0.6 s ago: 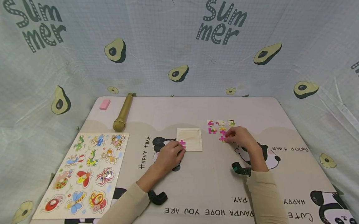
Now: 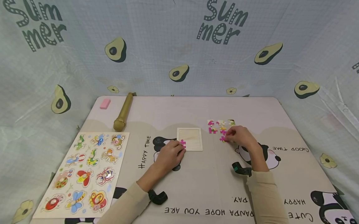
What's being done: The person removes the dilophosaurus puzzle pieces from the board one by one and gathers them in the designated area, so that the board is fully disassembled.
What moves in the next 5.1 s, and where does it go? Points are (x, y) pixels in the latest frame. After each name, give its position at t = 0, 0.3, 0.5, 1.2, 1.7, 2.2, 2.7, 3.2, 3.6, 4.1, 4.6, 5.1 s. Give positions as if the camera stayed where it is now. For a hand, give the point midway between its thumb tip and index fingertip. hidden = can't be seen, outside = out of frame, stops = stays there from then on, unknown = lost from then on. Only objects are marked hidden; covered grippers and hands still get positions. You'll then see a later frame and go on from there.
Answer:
pink and green corner jigsaw piece: (183, 143) (183, 143) (183, 143) (183, 143) (183, 143) (183, 143) (182, 144) (183, 143) (182, 143) (191, 138) (203, 135) (212, 135)
right hand: (223, 137) (219, 133) (215, 131) (193, 134) (185, 140) (182, 144) (182, 144) (181, 142) (180, 140) (189, 135) (202, 132) (211, 133)

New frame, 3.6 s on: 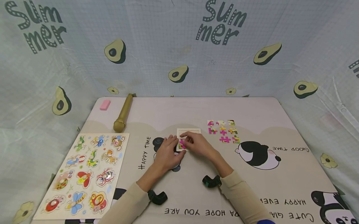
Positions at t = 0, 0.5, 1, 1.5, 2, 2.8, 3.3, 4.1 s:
pink and green corner jigsaw piece: (182, 144) (191, 139) (203, 135) (212, 135) (214, 138) stops
right hand: (180, 140) (189, 136) (201, 132) (211, 133) (212, 136) stops

